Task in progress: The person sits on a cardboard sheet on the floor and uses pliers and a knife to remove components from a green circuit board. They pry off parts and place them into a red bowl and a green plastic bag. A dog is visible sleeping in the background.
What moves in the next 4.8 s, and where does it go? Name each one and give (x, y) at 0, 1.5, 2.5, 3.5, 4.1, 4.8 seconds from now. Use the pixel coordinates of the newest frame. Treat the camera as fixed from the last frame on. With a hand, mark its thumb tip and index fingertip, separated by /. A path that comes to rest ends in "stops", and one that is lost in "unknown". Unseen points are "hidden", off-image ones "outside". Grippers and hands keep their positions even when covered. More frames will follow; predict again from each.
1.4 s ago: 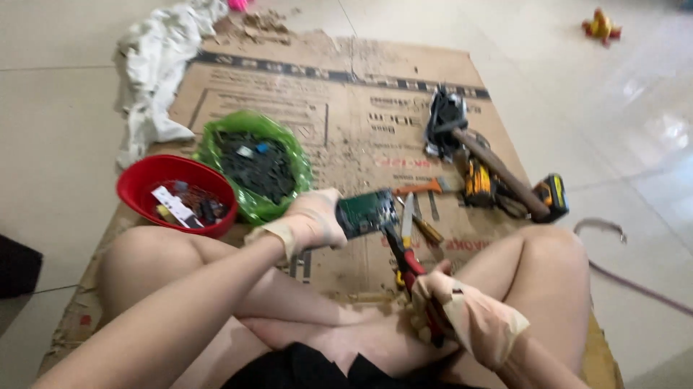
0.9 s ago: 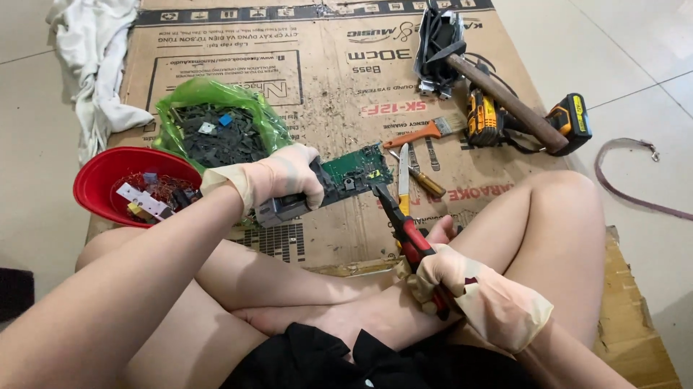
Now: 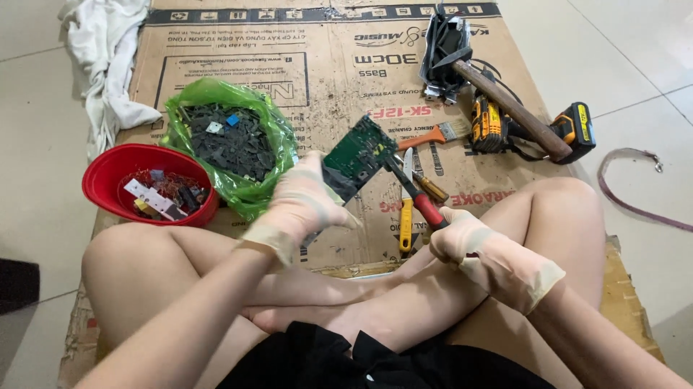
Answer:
green circuit board: (344, 173) (342, 203) hidden (334, 198) stops
red and black pliers: (420, 199) (434, 175) (408, 211) (390, 199) (389, 196) (388, 194)
small black plastic piece: hidden hidden (375, 151) (349, 196) (378, 196) (293, 201)
left hand: (345, 216)/(324, 168) (350, 207)/(339, 205) (344, 140)/(349, 140) (341, 190)/(352, 184) (393, 203)/(382, 184) (274, 188)/(275, 179)
right hand: (434, 248)/(424, 230) (453, 203)/(463, 176) (440, 265)/(388, 245) (378, 216)/(386, 219) (377, 211)/(385, 220) (377, 215)/(390, 213)

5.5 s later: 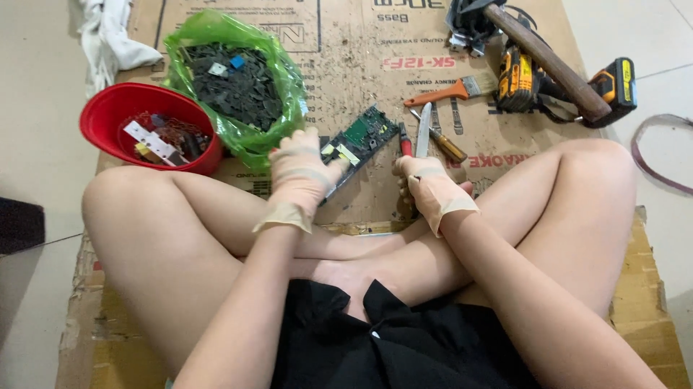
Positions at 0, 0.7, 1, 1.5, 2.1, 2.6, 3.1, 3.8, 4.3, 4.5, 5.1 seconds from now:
green circuit board: (349, 151) (364, 139) (362, 144) (362, 126) (345, 126) (348, 122) (342, 103) (352, 163) (357, 153) (333, 143) (337, 147)
red and black pliers: (406, 151) (421, 146) (414, 163) (416, 181) (398, 179) (401, 173) (419, 146) (418, 137) (421, 111) (385, 125) (246, 134)
left hand: (341, 159)/(316, 139) (383, 139)/(378, 135) (370, 170)/(325, 125) (349, 113)/(346, 108) (340, 116)/(339, 112) (340, 137)/(334, 106) (354, 139)/(317, 106) (360, 150)/(365, 159) (366, 157)/(358, 157) (341, 172)/(324, 159) (344, 175)/(325, 166)
right hand: (400, 166)/(398, 174) (451, 181)/(433, 164) (408, 187)/(394, 183) (435, 212)/(427, 209) (401, 193)/(387, 205) (417, 206)/(414, 189) (439, 181)/(423, 152) (451, 161)/(434, 123) (431, 158)/(416, 125) (394, 168)/(383, 133) (274, 158)/(266, 143)

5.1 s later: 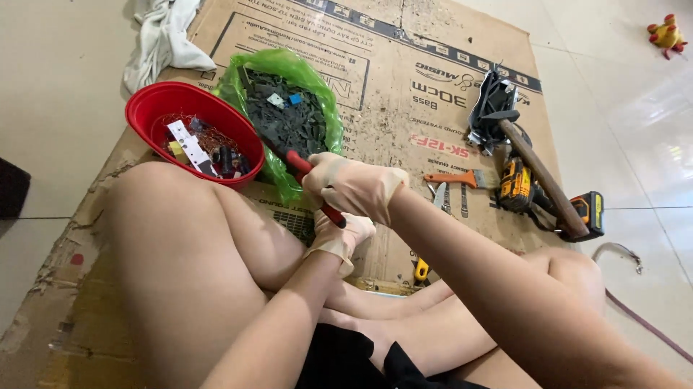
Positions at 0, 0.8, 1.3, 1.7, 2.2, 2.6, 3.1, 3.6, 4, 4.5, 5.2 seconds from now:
green circuit board: (368, 200) (370, 205) (377, 211) stops
red and black pliers: (301, 169) (491, 190) (505, 203) stops
flat screwdriver with amber handle: (462, 218) (462, 218) (472, 221) (450, 229) (436, 245) (432, 242) (425, 239) (407, 247) (426, 231) (420, 244) (419, 243)
left hand: (361, 224)/(343, 210) (372, 233)/(351, 209) (381, 243)/(353, 183) (386, 233)/(369, 179) (382, 232)/(362, 192) stops
right hand: (318, 197)/(306, 178) (474, 206)/(493, 207) (459, 225)/(468, 223) (432, 239)/(435, 239) (418, 254)/(418, 254) (415, 250)/(414, 253) (409, 248)/(414, 261) (389, 247)/(394, 259) (408, 247)/(409, 251) (403, 254)/(401, 254) (403, 253)/(406, 255)

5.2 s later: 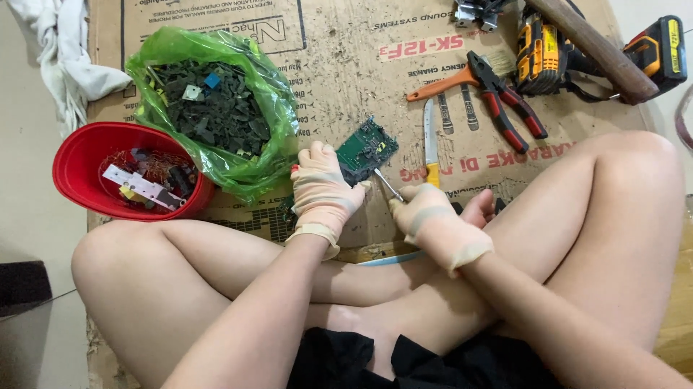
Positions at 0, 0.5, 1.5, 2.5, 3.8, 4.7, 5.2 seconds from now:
flat screwdriver with amber handle: (397, 196) (411, 187) (401, 197) (400, 193) (420, 164) (374, 143) (379, 141)
right hand: (395, 202)/(404, 199) (404, 191)/(410, 194) (396, 200)/(401, 196) (394, 194)/(397, 192) (411, 165)/(416, 167) (377, 173)/(377, 144) (380, 159)/(386, 144)

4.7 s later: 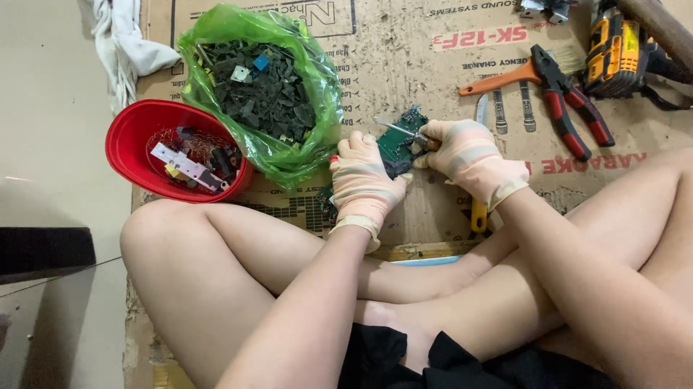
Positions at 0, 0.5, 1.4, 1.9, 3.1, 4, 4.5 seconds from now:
green circuit board: (384, 155) (386, 155) (391, 154) (401, 154) (376, 162) (387, 156) (384, 154)
flat screwdriver with amber handle: (418, 136) (422, 134) (444, 158) (442, 154) (262, 67) (434, 154) (437, 177)
left hand: (406, 178)/(371, 146) (402, 179)/(373, 150) (407, 175)/(372, 145) (418, 174)/(379, 137) (422, 125)/(382, 100) (406, 177)/(367, 140) (405, 184)/(356, 146)
right hand: (418, 167)/(420, 137) (422, 153)/(429, 138) (444, 176)/(453, 167) (440, 172)/(451, 165) (260, 88)/(270, 78) (433, 169)/(444, 159) (434, 191)/(441, 179)

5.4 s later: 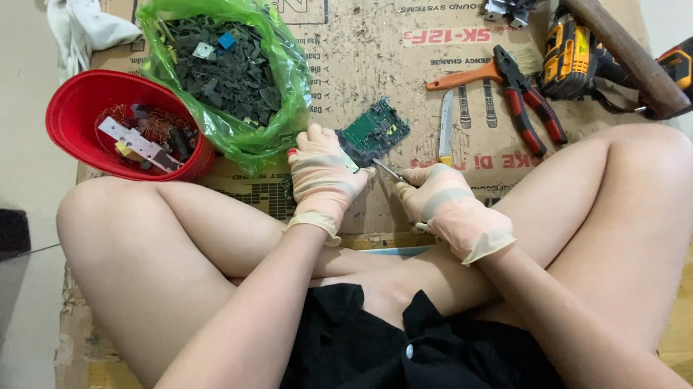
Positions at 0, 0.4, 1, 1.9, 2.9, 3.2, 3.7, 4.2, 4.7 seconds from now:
right hand: (396, 187)/(401, 180) (393, 182)/(396, 175) (391, 176)/(388, 166) (390, 191)/(394, 183) (385, 185)/(391, 181) (386, 189)/(391, 181) (395, 188)/(395, 177) (390, 185)/(392, 171) (398, 187)/(402, 175)

